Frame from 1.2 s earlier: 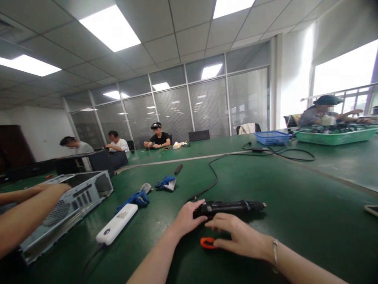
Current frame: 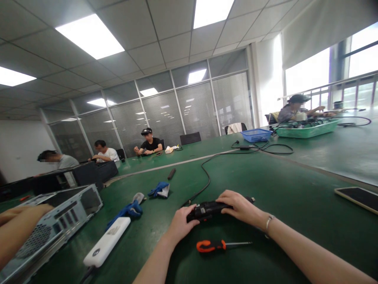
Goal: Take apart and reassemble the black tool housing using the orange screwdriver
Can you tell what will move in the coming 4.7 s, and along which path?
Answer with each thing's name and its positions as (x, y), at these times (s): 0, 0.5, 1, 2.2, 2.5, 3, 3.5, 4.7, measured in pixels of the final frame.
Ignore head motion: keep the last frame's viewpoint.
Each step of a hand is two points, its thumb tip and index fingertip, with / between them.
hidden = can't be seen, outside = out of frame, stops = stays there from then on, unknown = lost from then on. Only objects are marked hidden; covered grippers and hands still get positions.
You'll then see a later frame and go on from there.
orange-handled screwdriver: (219, 246) (219, 246) (219, 246) (219, 246) (219, 246) (219, 246) (219, 246) (210, 248)
black housing cover: (213, 206) (228, 179) (210, 199) (209, 203) (208, 207) (210, 207) (208, 208) (199, 210)
left hand: (199, 223)/(199, 206) (198, 222)/(197, 207) (197, 222)/(194, 199) (197, 222)/(197, 201) (198, 223)/(195, 198) (200, 219)/(199, 204) (199, 219)/(199, 204) (201, 219)/(202, 209)
right hand: (222, 210)/(215, 202) (238, 184)/(235, 179) (221, 200)/(217, 193) (220, 205)/(214, 198) (221, 210)/(214, 202) (223, 211)/(217, 204) (223, 212)/(216, 204) (212, 257)/(210, 246)

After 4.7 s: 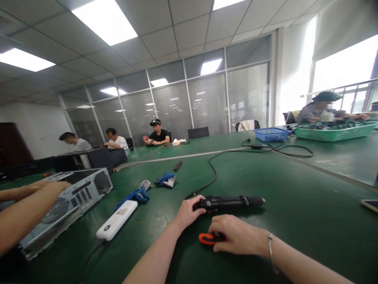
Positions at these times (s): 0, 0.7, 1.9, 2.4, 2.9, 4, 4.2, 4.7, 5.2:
orange-handled screwdriver: (213, 239) (217, 192) (213, 200) (222, 187) (214, 185) (191, 199) (193, 197) stops
black corded electric screwdriver body: (227, 205) (215, 205) (244, 202) (219, 206) (216, 207) (229, 205) stops
left hand: (205, 211)/(207, 202) (205, 211)/(208, 196) (206, 211)/(208, 196) (205, 212)/(208, 197) (205, 212)/(207, 198) (200, 211)/(202, 211) stops
right hand: (215, 248)/(213, 237) (217, 199)/(211, 184) (214, 203)/(205, 188) (220, 193)/(219, 178) (215, 190)/(211, 174) (194, 202)/(185, 191) (198, 202)/(187, 190) (199, 203)/(188, 191) (198, 206)/(185, 193)

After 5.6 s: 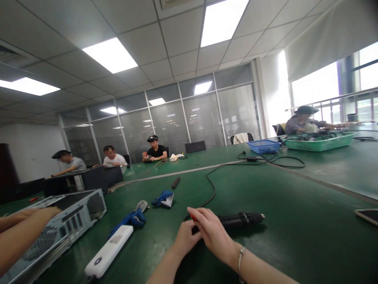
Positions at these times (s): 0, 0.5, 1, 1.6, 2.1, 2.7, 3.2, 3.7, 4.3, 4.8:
orange-handled screwdriver: (193, 217) (196, 217) (202, 226) (210, 237) stops
black corded electric screwdriver body: (229, 222) (230, 222) (225, 223) (225, 223) (275, 193) (312, 193) (311, 190) (312, 192) (318, 197) (318, 197)
black housing cover: (227, 218) (227, 218) (227, 218) (221, 219) (272, 190) (308, 189) (307, 186) (307, 188) (285, 195) (257, 196)
left hand: (201, 232)/(204, 232) (202, 232)/(205, 231) (207, 237)/(206, 220) (205, 234)/(203, 218) (198, 226)/(199, 218) (199, 226)/(202, 225) (199, 226)/(202, 226) (199, 228)/(202, 227) (200, 229)/(203, 229) (209, 242)/(210, 237)
right hand: (199, 223)/(187, 211) (202, 225)/(194, 212) outside/(195, 278) (242, 226)/(231, 212) (280, 194)/(283, 197) (314, 194)/(328, 201) (314, 194)/(324, 198) (317, 189)/(326, 196) (294, 198)/(300, 201) (269, 203)/(272, 202)

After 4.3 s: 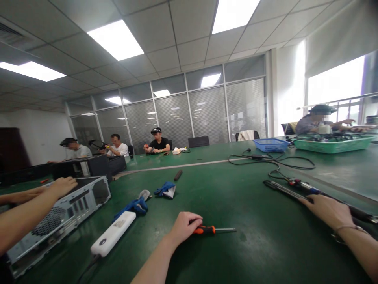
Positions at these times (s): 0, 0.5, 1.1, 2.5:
black corded electric screwdriver body: (330, 200) (330, 200) (330, 200) (296, 196)
black housing cover: (291, 194) (262, 193) (217, 222) (217, 230)
left hand: (201, 221)/(204, 221) (210, 233)/(211, 229) (206, 222)/(206, 212) (206, 234)/(208, 220)
right hand: (299, 197)/(305, 201) (273, 200)/(275, 200) (232, 226)/(226, 219) (298, 198)/(301, 204)

